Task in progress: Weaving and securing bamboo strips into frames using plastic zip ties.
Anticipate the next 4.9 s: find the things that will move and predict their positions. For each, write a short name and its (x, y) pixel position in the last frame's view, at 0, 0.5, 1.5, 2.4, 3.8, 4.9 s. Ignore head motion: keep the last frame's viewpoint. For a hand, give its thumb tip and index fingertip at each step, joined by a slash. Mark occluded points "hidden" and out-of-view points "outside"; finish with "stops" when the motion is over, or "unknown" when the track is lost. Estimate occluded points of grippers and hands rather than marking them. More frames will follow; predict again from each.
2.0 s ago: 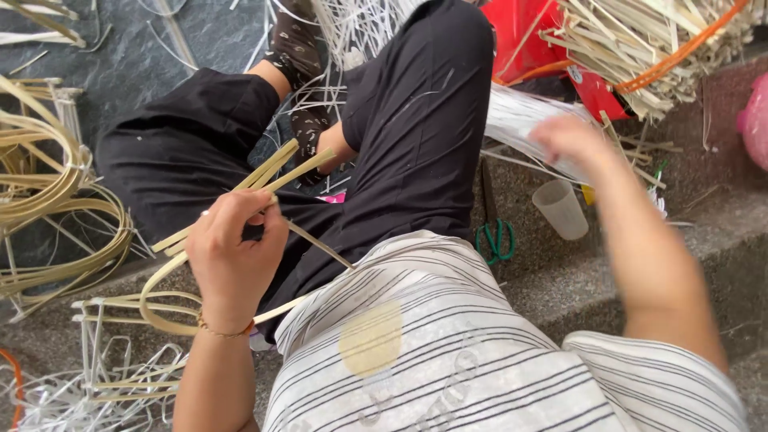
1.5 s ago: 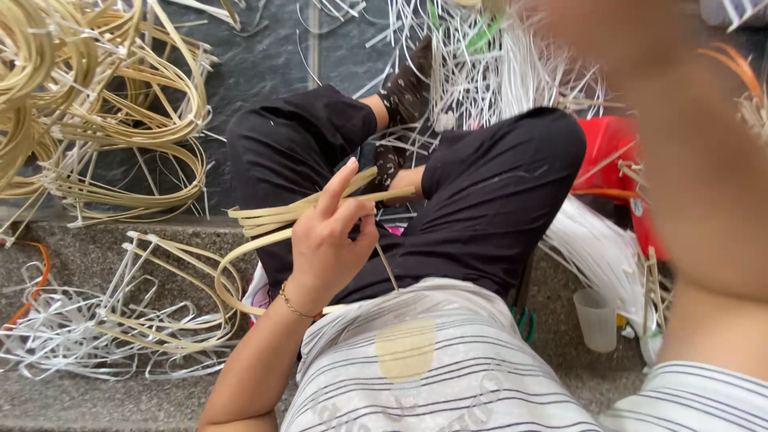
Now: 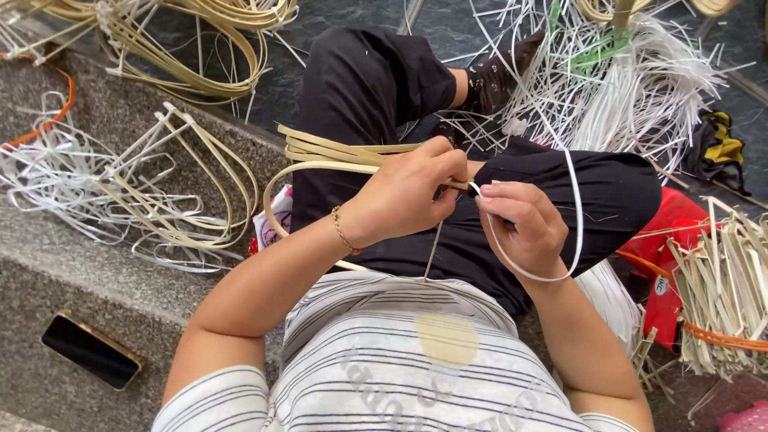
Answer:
curved bamboo strip frame with crosspiece: (306, 166) (304, 160) (310, 157) (306, 173) (305, 180) (307, 254)
white plastic tie strip: (578, 234) (575, 239) (539, 149) (436, 129) (505, 173) (456, 199)
left hand: (451, 193)/(456, 181) (456, 191)/(460, 181) (470, 205)/(472, 188) (454, 213)/(452, 201) (447, 190)/(449, 184) (436, 189)/(436, 182)
right hand: (478, 194)/(488, 200) (466, 197)/(467, 201) (479, 182)/(477, 198) (444, 178)/(450, 196) (456, 222)/(449, 229) (454, 197)/(469, 188)

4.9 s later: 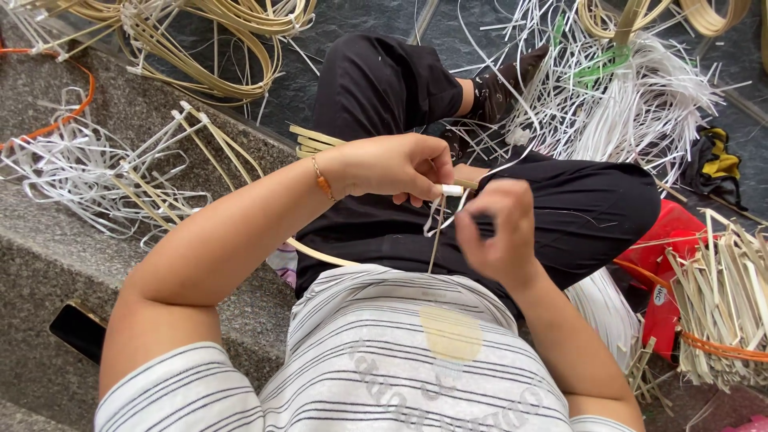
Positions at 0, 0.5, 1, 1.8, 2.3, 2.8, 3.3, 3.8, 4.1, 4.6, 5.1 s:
curved bamboo strip frame with crosspiece: (314, 253) (315, 252) (313, 178) (317, 162) (327, 179) (337, 250) (319, 250) (280, 145) (283, 206) (304, 226) (297, 228)
white plastic tie strip: (462, 204) (579, 199) (515, 147) (470, 219) (486, 185) (583, 192) (548, 224) (519, 135) (493, 253) (466, 243) (412, 152)
left hand: (444, 194)/(443, 187) (440, 186)/(435, 185) (453, 188)/(435, 168) (444, 185)/(443, 171) (443, 202)/(445, 188) (461, 189)/(458, 192) (446, 164)/(448, 162) (354, 15)/(329, 28) (404, 119)/(378, 107) (397, 165)/(385, 148) (406, 160)/(393, 148)
right hand: (461, 203)/(476, 194) (727, 209)/(712, 221) (485, 158)/(464, 182) (444, 265)/(443, 247) (570, 144)/(551, 145) (536, 205)/(496, 192) (443, 223)/(437, 206) (695, 295)/(694, 285) (609, 251)/(596, 242) (405, 133)/(390, 142) (440, 161)/(448, 164)

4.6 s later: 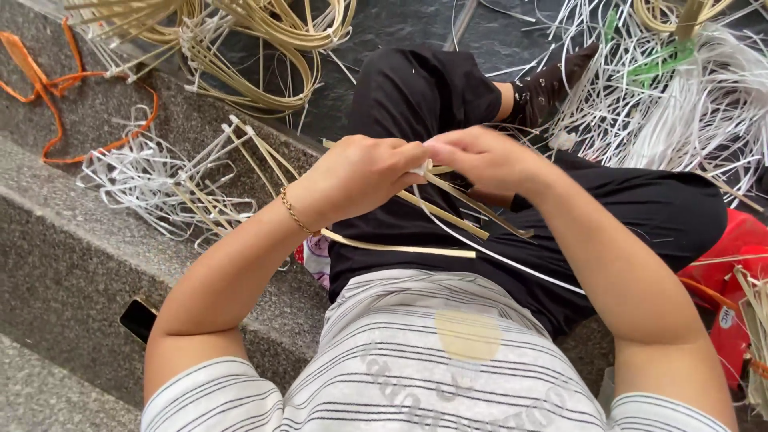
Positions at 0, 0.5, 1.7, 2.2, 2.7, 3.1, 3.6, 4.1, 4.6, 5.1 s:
curved bamboo strip frame with crosspiece: (336, 238) (331, 240) (359, 225) (363, 222) (313, 200) (335, 210) (309, 200) (313, 203) (311, 209) (337, 227)
white plastic tie strip: (492, 254) (436, 167) (532, 145) (501, 129) (470, 166) (453, 179) (447, 180) (445, 183) (437, 170) (507, 241)
left hand: (422, 180)/(410, 164) (431, 175)/(419, 163) (454, 195)/(443, 182) (461, 194)/(452, 189) (447, 178)/(449, 177) (456, 162)/(434, 169) (440, 142)/(429, 153) (436, 162)/(449, 141) (454, 142)/(434, 134) (453, 218)/(459, 201)
right hand: (431, 149)/(419, 158) (463, 175)/(473, 177) (536, 153)/(520, 161) (505, 129)/(495, 130) (489, 169)/(486, 182) (452, 195)/(432, 201) (452, 222)/(447, 215) (459, 212)/(454, 202) (451, 202)/(440, 189) (460, 196)/(438, 199)

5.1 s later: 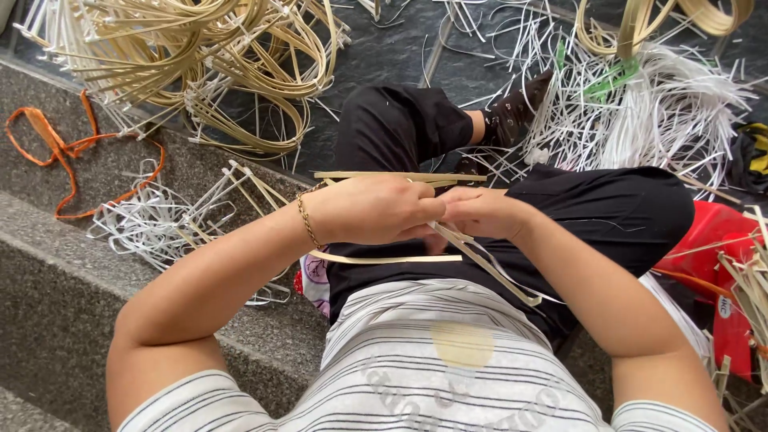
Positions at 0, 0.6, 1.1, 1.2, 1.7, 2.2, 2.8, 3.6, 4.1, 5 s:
curved bamboo strip frame with crosspiece: (322, 254) (318, 256) (313, 259) (312, 254) (317, 255) (317, 252) (335, 252) (326, 249) (327, 252) (299, 201)
white plastic tie strip: (486, 254) (446, 190) (434, 214) (434, 209) (438, 225) (436, 214) (464, 178) (509, 270) (456, 171) (458, 189)
left hand: (428, 236)/(433, 219) (428, 222)/(424, 211) (426, 195)/(420, 189) (426, 208)/(419, 202) (433, 223)/(426, 218) (425, 206)/(420, 202) (432, 221)/(421, 209) (433, 224)/(421, 219) (428, 206)/(412, 209) (436, 219)/(427, 214)
right hand: (437, 217)/(418, 222) (449, 189)/(443, 199) (437, 243)/(428, 248) (430, 229)/(422, 236) (439, 244)/(430, 254) (427, 236)/(425, 241) (473, 174)/(475, 189) (449, 202)/(445, 214) (454, 175)/(456, 193) (460, 194)/(451, 197)

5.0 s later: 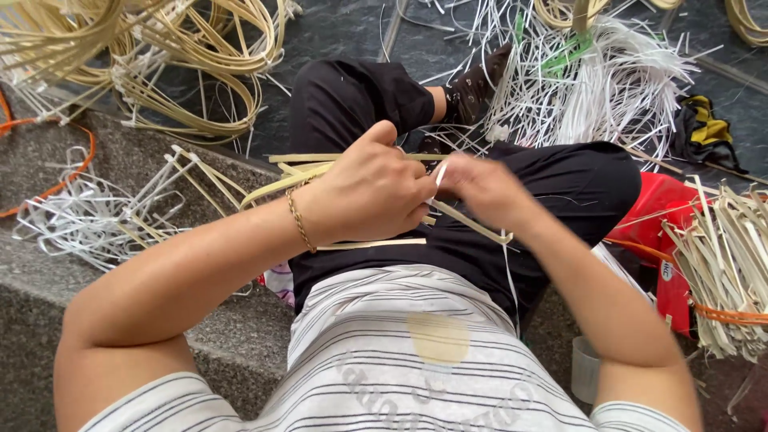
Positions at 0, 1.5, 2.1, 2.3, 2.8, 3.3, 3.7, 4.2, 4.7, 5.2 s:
curved bamboo strip frame with crosspiece: (270, 190) (264, 195) (270, 192) (262, 188) (253, 193) (262, 192) (260, 192) (256, 187) (257, 184) (248, 194)
white plastic tie strip: (442, 172) (453, 212) (429, 222) (456, 199) (428, 226) (432, 232) (434, 232) (437, 215) (451, 219) (457, 207)
left hand: (421, 206)/(412, 201) (414, 197)/(402, 196) (430, 217)/(420, 215) (425, 210)/(406, 208) (417, 205)/(400, 204) (427, 221)/(416, 218) (430, 218)/(418, 215) (434, 222)/(428, 209) (432, 248)/(421, 238) (427, 217)/(410, 214)
right hand: (445, 176)/(435, 180) (469, 223)/(456, 222) (434, 234)/(425, 242) (473, 202)/(466, 212) (449, 269)/(430, 265) (430, 260)/(422, 263) (436, 253)/(426, 256) (437, 238)/(435, 252) (458, 216)/(464, 238) (471, 206)/(469, 204)

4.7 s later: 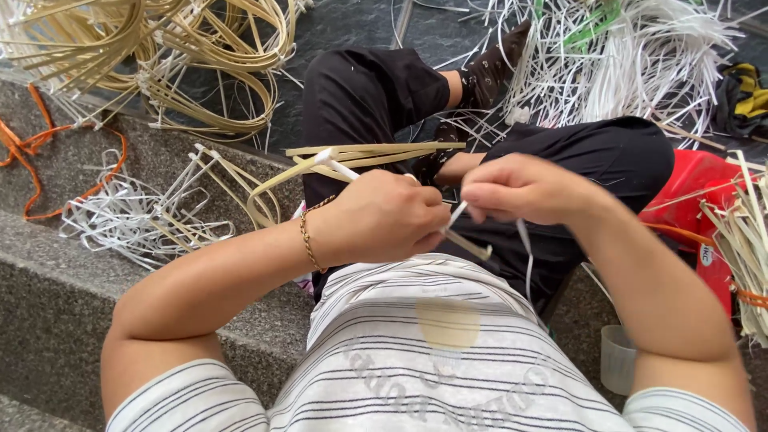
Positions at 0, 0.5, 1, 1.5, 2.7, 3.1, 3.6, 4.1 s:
curved bamboo strip frame with crosspiece: (262, 188) (255, 198) (257, 197) (253, 191) (252, 191) (247, 189) stops
white plastic tie strip: (460, 211) (462, 198) (451, 229) (449, 222) (465, 184) (461, 185) (475, 183) (466, 199)
left hand: (438, 241)/(427, 232) (433, 211)/(415, 208) (442, 215)/(424, 214) (441, 213)/(428, 212) (444, 221)/(431, 216) (445, 224)/(431, 219) (446, 216)/(430, 210) (451, 200)/(447, 189)
right hand: (466, 207)/(474, 229) (476, 197)/(476, 194) (468, 266)/(454, 263) (449, 243)/(446, 249) (471, 182)/(466, 190) (470, 186)/(463, 197) (491, 182)/(491, 195) (482, 203)/(475, 208)

